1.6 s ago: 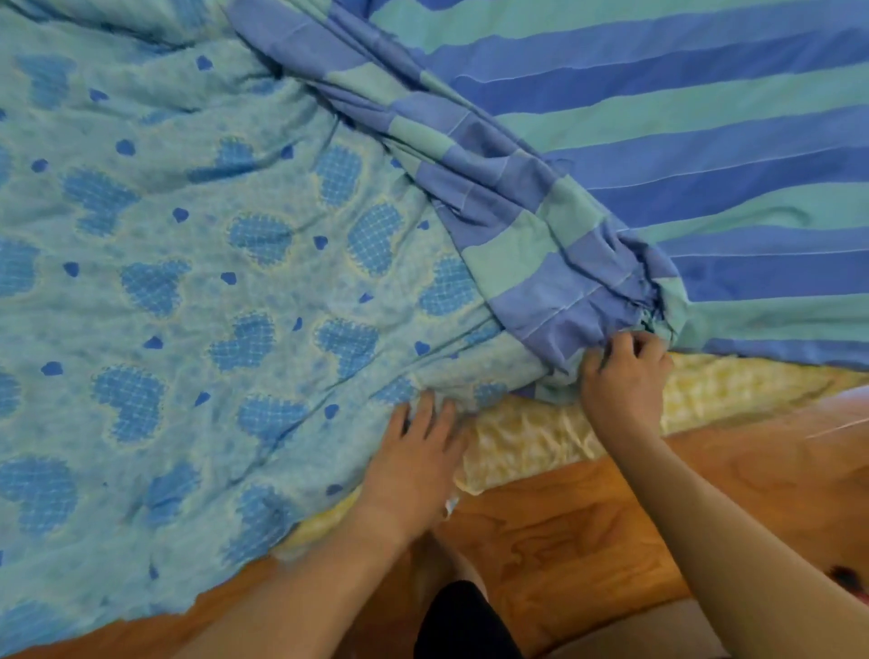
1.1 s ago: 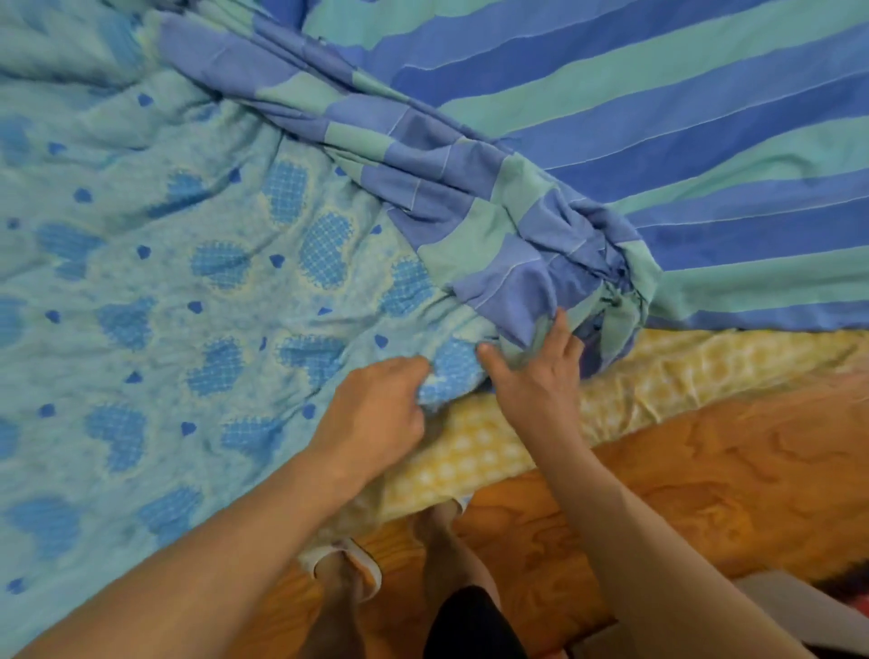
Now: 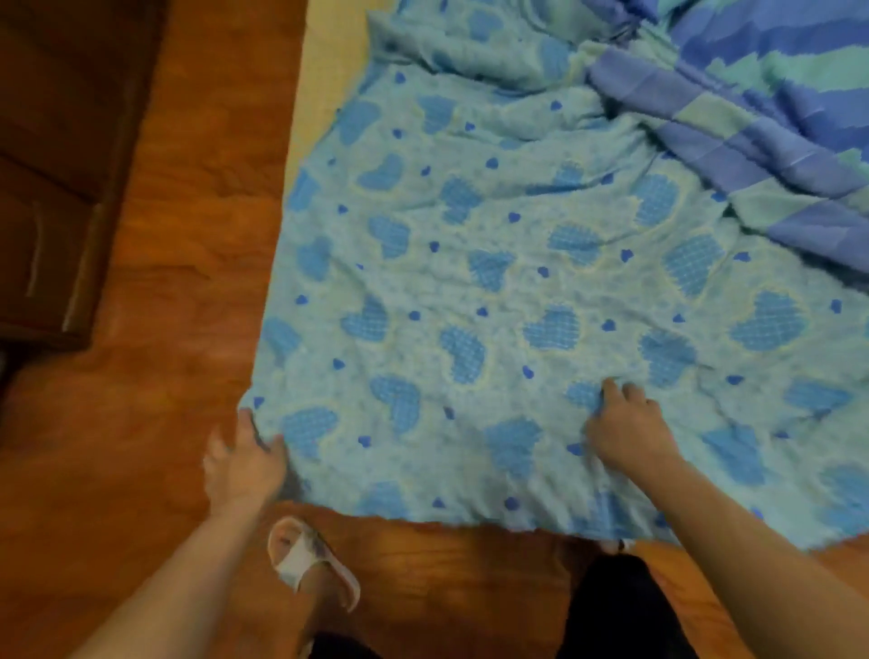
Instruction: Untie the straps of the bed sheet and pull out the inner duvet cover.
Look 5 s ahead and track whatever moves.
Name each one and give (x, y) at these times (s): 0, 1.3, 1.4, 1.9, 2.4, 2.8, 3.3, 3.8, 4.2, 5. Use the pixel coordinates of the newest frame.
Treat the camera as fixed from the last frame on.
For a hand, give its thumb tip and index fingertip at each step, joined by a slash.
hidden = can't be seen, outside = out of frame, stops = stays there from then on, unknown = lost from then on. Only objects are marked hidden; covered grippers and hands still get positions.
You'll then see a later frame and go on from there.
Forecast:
light blue heart-patterned duvet: (530, 299) (464, 145) (464, 145) (464, 145) (467, 93) outside (430, 59) (430, 59) (445, 82) (518, 22)
blue and green striped duvet cover: (767, 109) (767, 109) (767, 109) (767, 109) (767, 109) (767, 109) (767, 109) (770, 25) (736, 72) outside
left hand: (278, 443)/(239, 418) outside outside outside outside outside outside outside outside outside
right hand: (598, 420)/(612, 388) outside outside outside outside outside outside outside outside outside

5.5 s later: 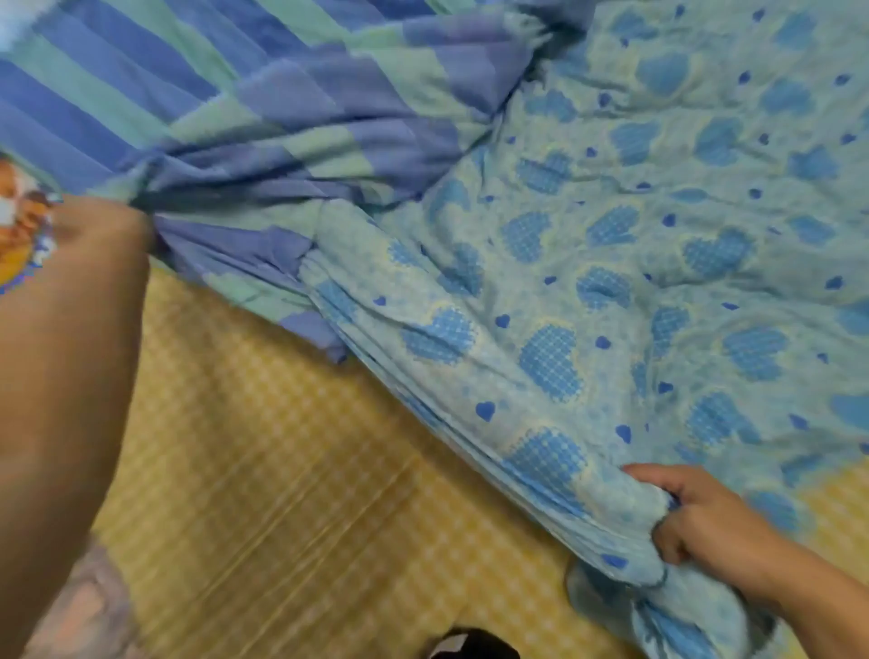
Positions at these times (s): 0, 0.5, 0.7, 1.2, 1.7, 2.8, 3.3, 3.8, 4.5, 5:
light blue heart-patterned duvet: (638, 258) (649, 299) (656, 296) (735, 393) (717, 372) (439, 146) (497, 222) (561, 320) (660, 367) (686, 475)
blue and green striped duvet cover: (258, 122) (298, 204) (298, 204) (298, 204) (298, 204) (204, 93) (279, 105) stops
left hand: (189, 244)/(152, 228) (514, 460)/(529, 457) (579, 551)/(582, 527) (554, 657)/(525, 602) (606, 656)/(547, 642) (167, 242)/(155, 232) (350, 302)/(319, 313) (285, 380)/(253, 368) outside outside
right hand: (678, 563)/(601, 507) (736, 536)/(734, 513) (764, 576)/(773, 600) outside (736, 622)/(737, 580) (410, 245)/(370, 216) (394, 395)/(367, 374) (687, 525)/(684, 463) (764, 619)/(714, 550) (785, 648)/(730, 576)

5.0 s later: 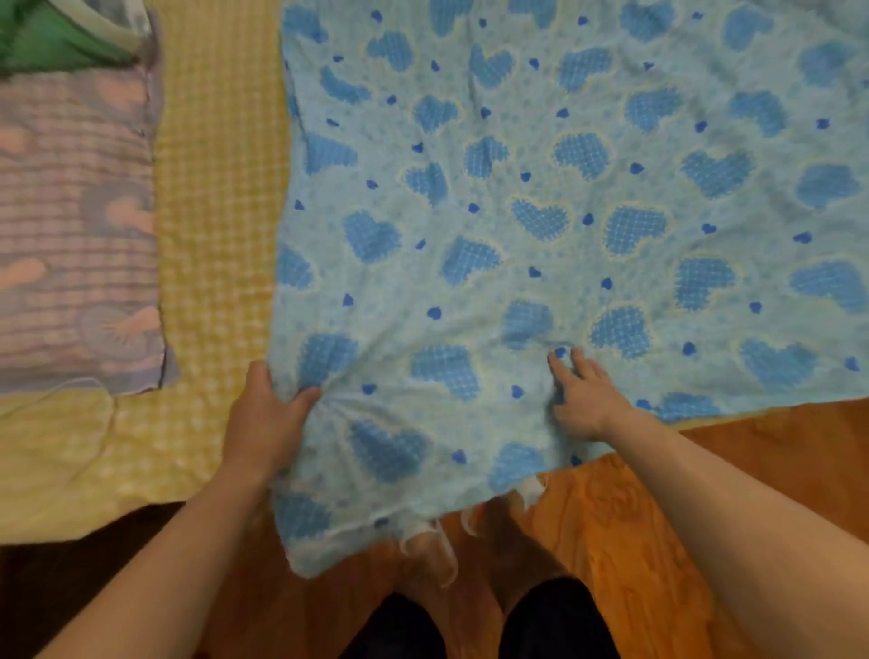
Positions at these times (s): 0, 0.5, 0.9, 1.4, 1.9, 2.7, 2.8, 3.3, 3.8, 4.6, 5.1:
light blue heart-patterned duvet: (570, 177) (665, 182) outside (859, 119) (740, 168) (740, 168) (740, 168) (740, 168) (740, 168) (772, 85) (778, 42)
yellow checked bed sheet: (217, 231) (217, 231) (217, 231) (217, 231) (217, 231) (217, 231) (217, 231) outside outside stops
left hand: (321, 389)/(290, 378) (618, 450)/(601, 417) outside outside outside outside outside outside outside outside outside
right hand: (553, 401)/(554, 352) (839, 461)/(811, 438) outside outside outside outside outside outside outside outside outside

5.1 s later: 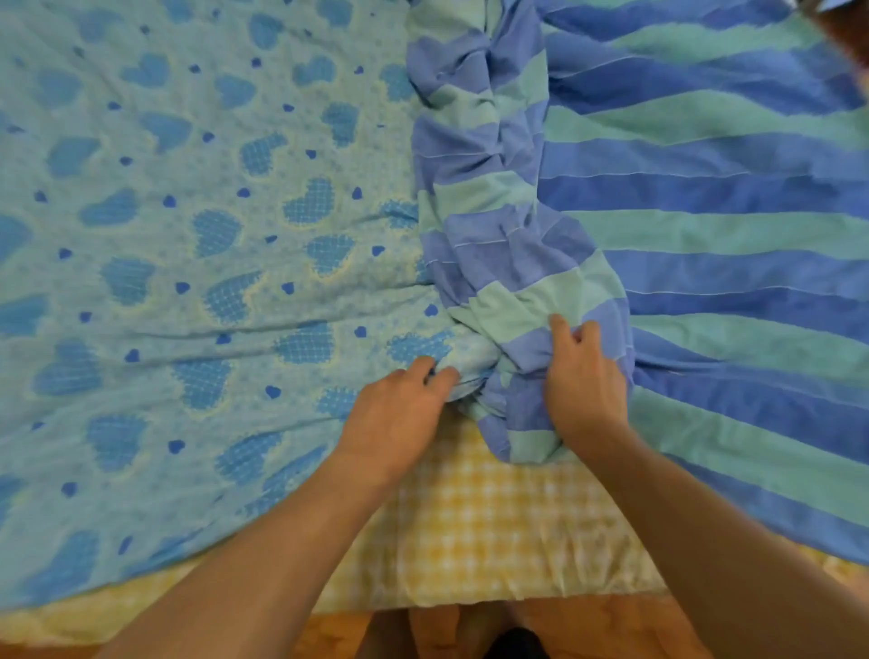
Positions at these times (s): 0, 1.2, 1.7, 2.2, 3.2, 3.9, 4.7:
light blue heart-patterned duvet: (204, 258) (237, 199) (291, 205) (242, 94) (280, 334) (443, 354) (443, 354)
blue and green striped duvet cover: (652, 245) (689, 205) (688, 226) (746, 85) (745, 155) stops
yellow checked bed sheet: (489, 530) (489, 530) (489, 530) (489, 530) (489, 530) (489, 530) outside
left hand: (431, 394)/(449, 368) (279, 301)/(275, 285) (477, 311)/(506, 288) (660, 121)/(665, 129) outside/(694, 641) outside (868, 532)/(857, 498)
right hand: (564, 364)/(561, 328) (723, 380)/(730, 385) (587, 381)/(593, 346) (843, 266)/(809, 284) (751, 608)/(752, 611) outside outside

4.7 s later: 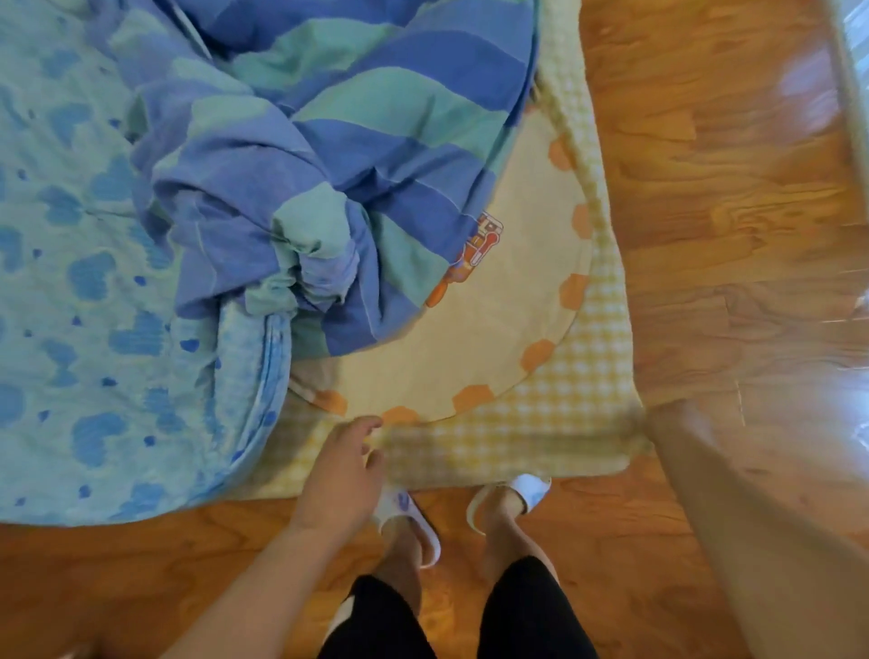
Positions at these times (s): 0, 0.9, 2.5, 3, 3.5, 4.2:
light blue heart-patterned duvet: (109, 326) outside (94, 299) (131, 299) outside (64, 227)
blue and green striped duvet cover: (326, 149) outside hidden (348, 109) (369, 85) (362, 62)
yellow checked bed sheet: (543, 421) outside stops
left hand: (376, 444)/(382, 414) outside (348, 305)/(344, 282) (390, 319)/(395, 298) (94, 264)/(86, 252) (153, 255)/(112, 273)
right hand: (642, 417)/(653, 422) (284, 159)/(299, 171) unknown

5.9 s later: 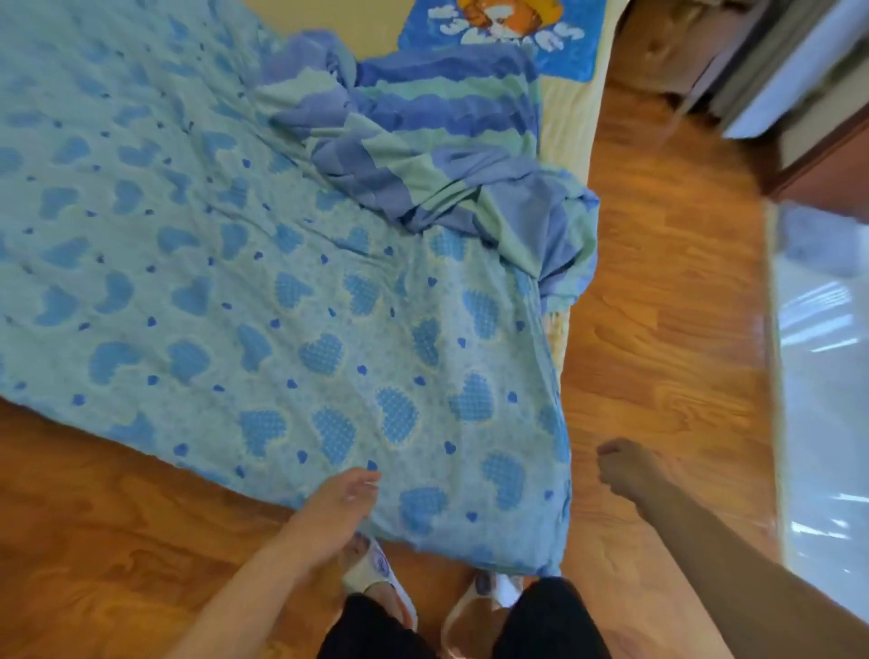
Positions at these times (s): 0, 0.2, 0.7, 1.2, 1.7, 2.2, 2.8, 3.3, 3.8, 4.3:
light blue heart-patterned duvet: (258, 299) (258, 299) (258, 299) (258, 299) (258, 299) (258, 299) (258, 299) (258, 299) (258, 299) (277, 33)
blue and green striped duvet cover: (441, 156) (441, 156) (441, 156) (441, 156) (441, 156) (441, 156) (470, 119) (449, 162) (471, 72) (422, 125)
left hand: (371, 494)/(384, 480) (367, 408)/(379, 402) (711, 250)/(712, 252) (638, 215)/(643, 215) (548, 70)/(556, 69) (535, 85)/(541, 87) (561, 116)/(547, 128) (380, 100)/(342, 114) (504, 40)/(509, 45) (360, 61)/(337, 63)
right hand: (604, 455)/(593, 449) (608, 393)/(599, 392) (837, 214)/(827, 216) (752, 115)/(744, 127) outside/(664, 7) (552, 18)/(552, 27) (566, 31)/(570, 28) (454, 26)/(441, 28) (438, 26)/(426, 27) (393, 63)/(382, 53)

